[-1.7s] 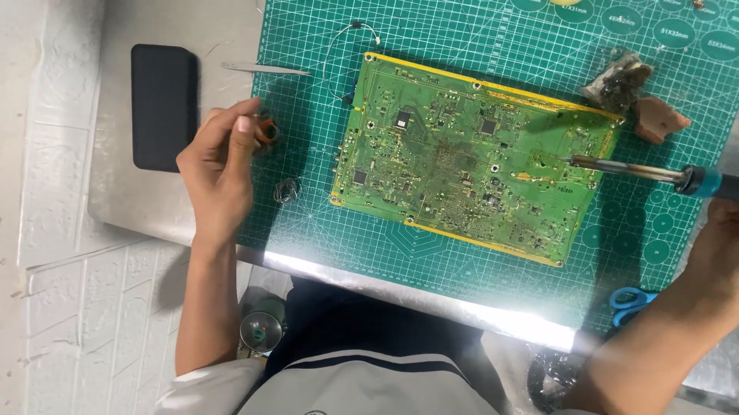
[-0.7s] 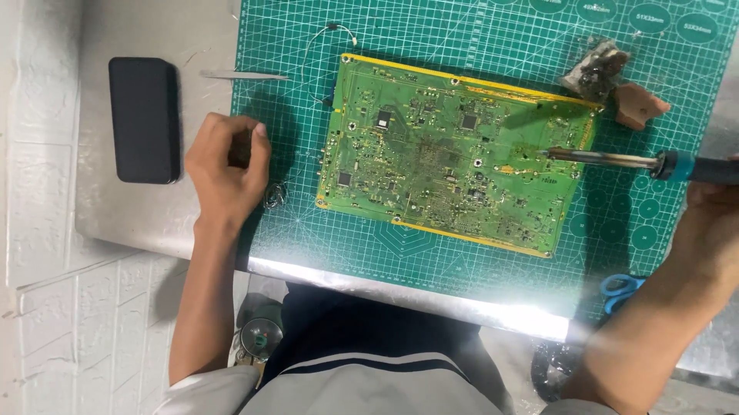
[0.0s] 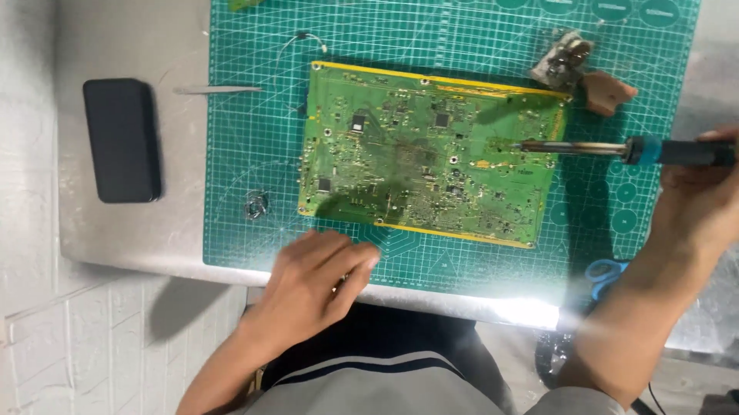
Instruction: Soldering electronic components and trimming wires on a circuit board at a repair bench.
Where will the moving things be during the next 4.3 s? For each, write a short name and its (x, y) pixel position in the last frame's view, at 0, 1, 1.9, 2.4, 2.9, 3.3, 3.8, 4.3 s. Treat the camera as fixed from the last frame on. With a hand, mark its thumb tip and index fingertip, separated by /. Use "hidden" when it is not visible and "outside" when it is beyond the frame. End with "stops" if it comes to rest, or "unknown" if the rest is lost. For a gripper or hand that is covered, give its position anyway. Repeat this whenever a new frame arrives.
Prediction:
soldering iron with teal and black handle: (643, 150) (638, 151) (632, 157) (602, 154) (589, 150) stops
right hand: outside/(703, 142) (737, 141)/(697, 144) (728, 141)/(695, 151) (695, 129)/(672, 145) (678, 124)/(649, 143) (675, 124)/(646, 143) stops

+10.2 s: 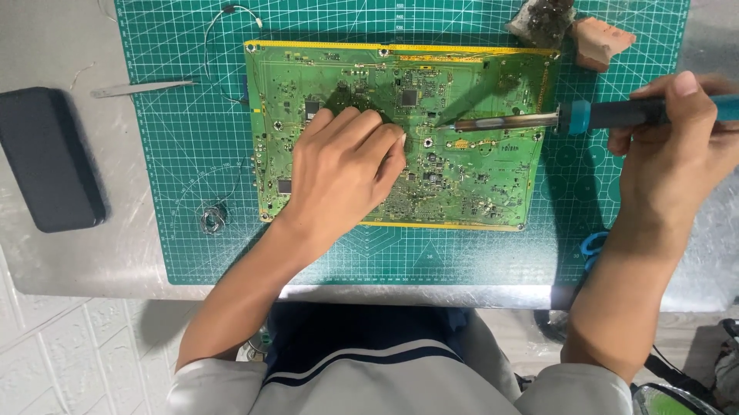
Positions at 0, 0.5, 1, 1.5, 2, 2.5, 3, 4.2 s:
soldering iron with teal and black handle: (574, 116) (573, 116) (579, 117) (617, 111) (735, 54) (687, 65) (675, 69) (675, 69)
left hand: (397, 135)/(393, 144) (396, 136)/(392, 145) (396, 136)/(392, 146) (396, 135)/(393, 144) (399, 134)/(396, 144) (398, 136)/(398, 143) (397, 137)/(397, 141) (319, 134)/(322, 140)
right hand: (679, 83)/(649, 102) (677, 83)/(647, 101) (688, 84)/(651, 103) (733, 81)/(694, 98) outside outside/(699, 110) (736, 74)/(706, 98) (439, 201)/(456, 106)

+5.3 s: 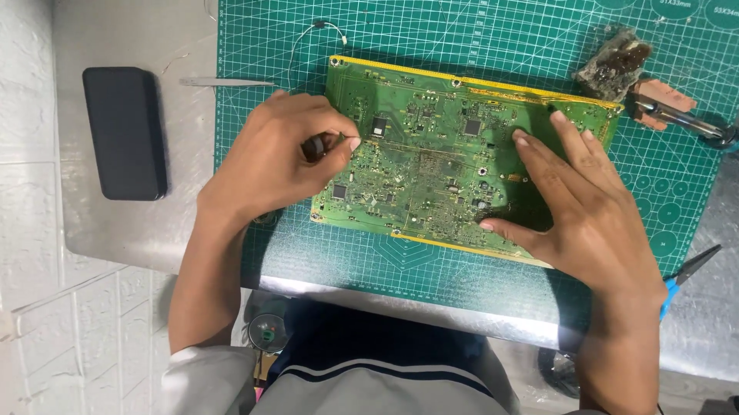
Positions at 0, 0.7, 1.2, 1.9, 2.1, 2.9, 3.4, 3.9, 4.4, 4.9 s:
small copper wire coil: (318, 146) (313, 149) (318, 144) (318, 142) (312, 142) (288, 131) (286, 135) (290, 134) (295, 145) (300, 169)
left hand: (350, 141)/(352, 152) (339, 143)/(335, 152) (347, 141)/(333, 150) (349, 140)/(338, 145) (345, 140)/(339, 143) (320, 124)/(325, 128) (316, 128)/(320, 132) (317, 133)/(317, 132) (335, 137)/(314, 152) (353, 179)/(330, 191)

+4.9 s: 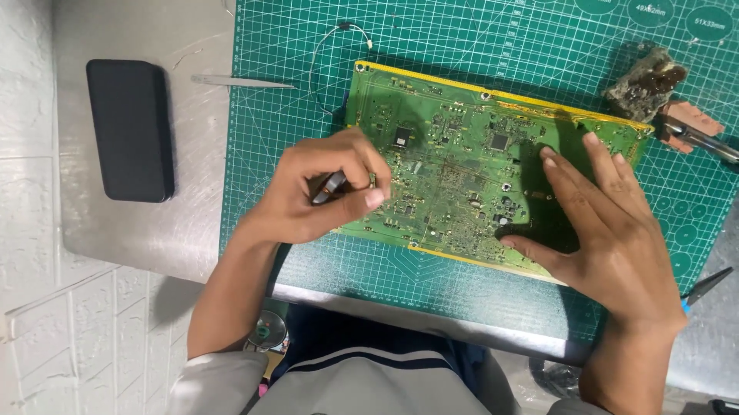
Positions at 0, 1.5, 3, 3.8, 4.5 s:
small copper wire coil: (330, 187) (325, 153) (317, 143) (345, 180) (362, 180)
left hand: (386, 200)/(361, 212) (361, 146)/(355, 163) (343, 165)/(323, 144) (369, 182)/(371, 180) (389, 160)/(388, 152)

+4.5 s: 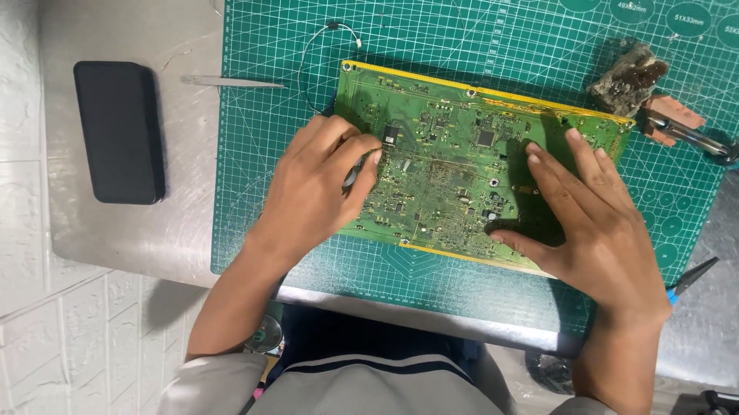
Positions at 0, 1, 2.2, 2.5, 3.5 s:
small copper wire coil: (352, 176) (342, 177) (347, 171) (335, 173) (327, 192)
left hand: (378, 156)/(377, 148) (365, 162)/(376, 142) (364, 154)/(350, 158) (368, 165)/(355, 161) (349, 180)/(352, 180)

